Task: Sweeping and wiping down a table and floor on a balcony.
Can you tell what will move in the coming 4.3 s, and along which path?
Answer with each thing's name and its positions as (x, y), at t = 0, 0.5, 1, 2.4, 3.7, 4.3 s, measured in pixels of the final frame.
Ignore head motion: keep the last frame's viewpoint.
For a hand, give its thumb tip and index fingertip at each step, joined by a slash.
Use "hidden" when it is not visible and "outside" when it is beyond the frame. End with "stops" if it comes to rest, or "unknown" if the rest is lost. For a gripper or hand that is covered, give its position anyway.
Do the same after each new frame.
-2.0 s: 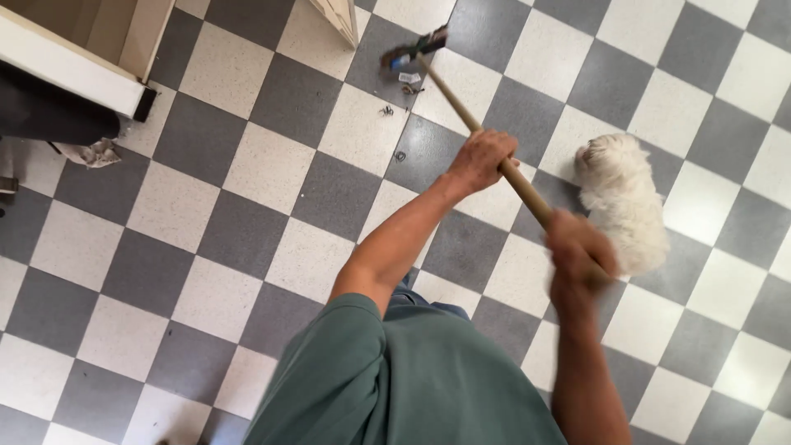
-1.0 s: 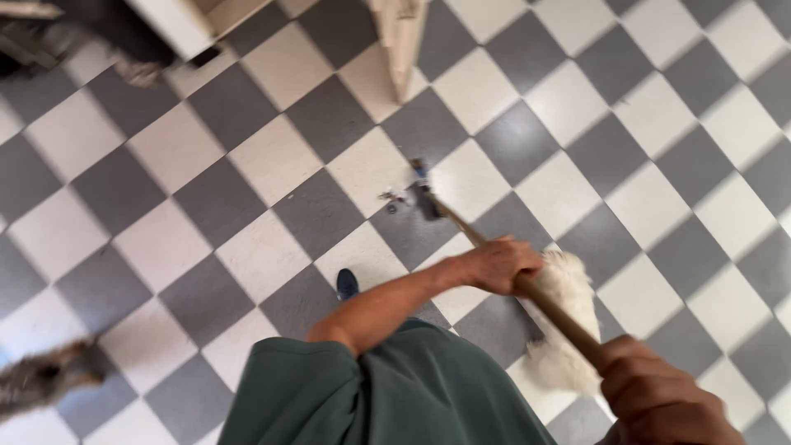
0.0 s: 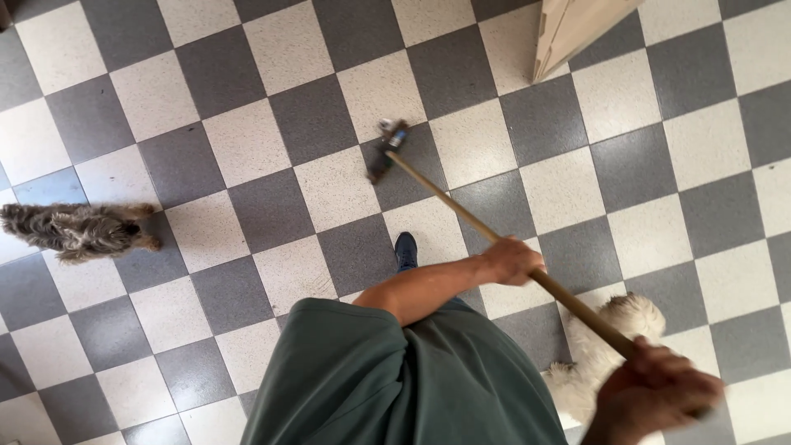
broom with wooden handle: (476, 224) (446, 191) (393, 68) (224, 3) (229, 52) outside
small pile of litter scraps: (387, 127) (299, 111) (299, 111) (137, 60) (217, 51) outside
left hand: (543, 275)/(529, 277) (538, 235)/(523, 240) (462, 74)/(456, 85) outside (321, 34)/(318, 54) outside
right hand: (705, 369)/(657, 386) (636, 331)/(620, 332) (444, 158)/(449, 140) outside outside outside

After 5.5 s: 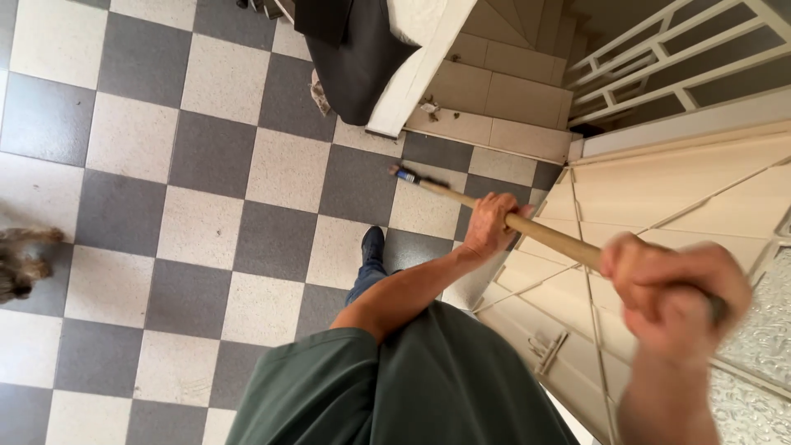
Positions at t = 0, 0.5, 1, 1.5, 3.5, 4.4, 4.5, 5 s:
broom with wooden handle: (472, 203) (488, 157) (376, 242) (8, 154) hidden (99, 225) (45, 240) (66, 188)
off-white cleaning rag: (320, 93) (320, 93) (320, 93) (320, 93) (257, 115) (30, 107) outside outside
left hand: (535, 214)/(513, 220) (523, 179)/(509, 182) (462, 229)/(446, 231) outside/(11, 140) unknown
right hand: (657, 291)/(644, 285) (504, 318)/(512, 324) (626, 365)/(616, 363) (264, 148)/(262, 135) (268, 117)/(275, 108) (48, 71)/(27, 82) (23, 72)/outside outside

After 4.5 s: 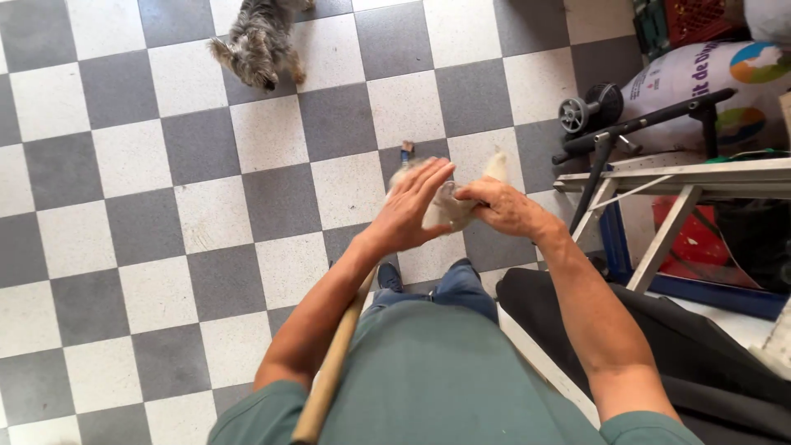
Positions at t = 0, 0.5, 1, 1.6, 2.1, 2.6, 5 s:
broom with wooden handle: (361, 297) (394, 252) (417, 223) (355, 64) (344, 88) (246, 6) hidden
off-white cleaning rag: (450, 203) (442, 166) (422, 132) outside (326, 26) (257, 80) outside
left hand: (436, 218)/(444, 169) (452, 151)/(447, 158) (430, 101)/(424, 89) outside (348, 72)/(338, 55) outside outside
right hand: (478, 210)/(458, 194) (481, 193)/(479, 169) (435, 284)/(414, 278) (355, 67)/(343, 56) (345, 76)/(341, 44) (365, 64)/(367, 51) unknown

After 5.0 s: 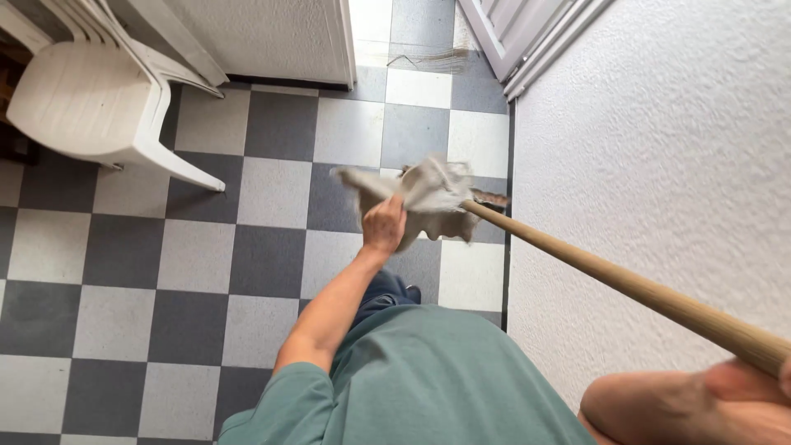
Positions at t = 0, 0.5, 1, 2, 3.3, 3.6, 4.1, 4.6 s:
broom with wooden handle: hidden (493, 71) outside outside outside (462, 4) outside outside
off-white cleaning rag: (414, 201) (387, 37) outside outside outside outside outside outside
left hand: (399, 211)/(396, 203) (471, 102)/(487, 69) outside (506, 6)/(500, 10) (527, 38)/(521, 42) (454, 61)/(455, 66) (473, 1)/outside outside

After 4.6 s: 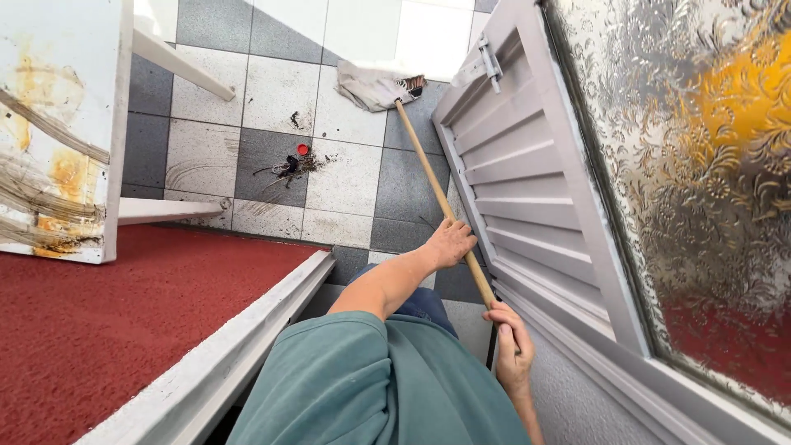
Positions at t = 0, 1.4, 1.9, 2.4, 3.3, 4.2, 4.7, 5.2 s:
broom with wooden handle: (444, 204) outside outside outside outside outside outside outside
off-white cleaning rag: (373, 87) outside outside outside outside outside outside outside
left hand: (458, 254)/(464, 248) outside outside outside outside outside outside outside
right hand: (508, 325)/(497, 314) outside outside outside outside outside outside unknown

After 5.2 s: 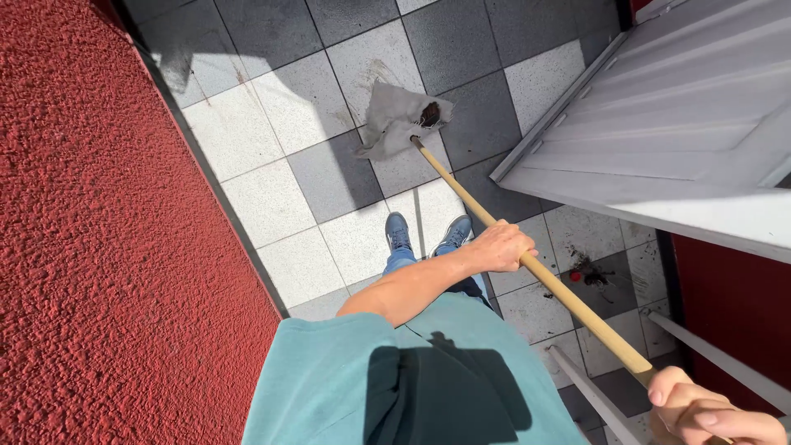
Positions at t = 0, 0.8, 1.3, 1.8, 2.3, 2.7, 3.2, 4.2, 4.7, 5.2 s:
broom with wooden handle: (491, 222) (503, 176) (360, 179) (483, 95) (451, 60) (489, 45) (239, 82) (182, 130) outside outside
off-white cleaning rag: (400, 120) (416, 78) (235, 138) outside outside outside (114, 41) (100, 179) outside outside
left hand: (529, 261)/(522, 260) (533, 205)/(528, 205) (407, 190)/(399, 194) (523, 142)/(510, 138) (492, 99)/(484, 106) (528, 106)/(524, 105) (312, 106)/(306, 117) (266, 118)/(267, 135) outside (449, 37)/(440, 45)

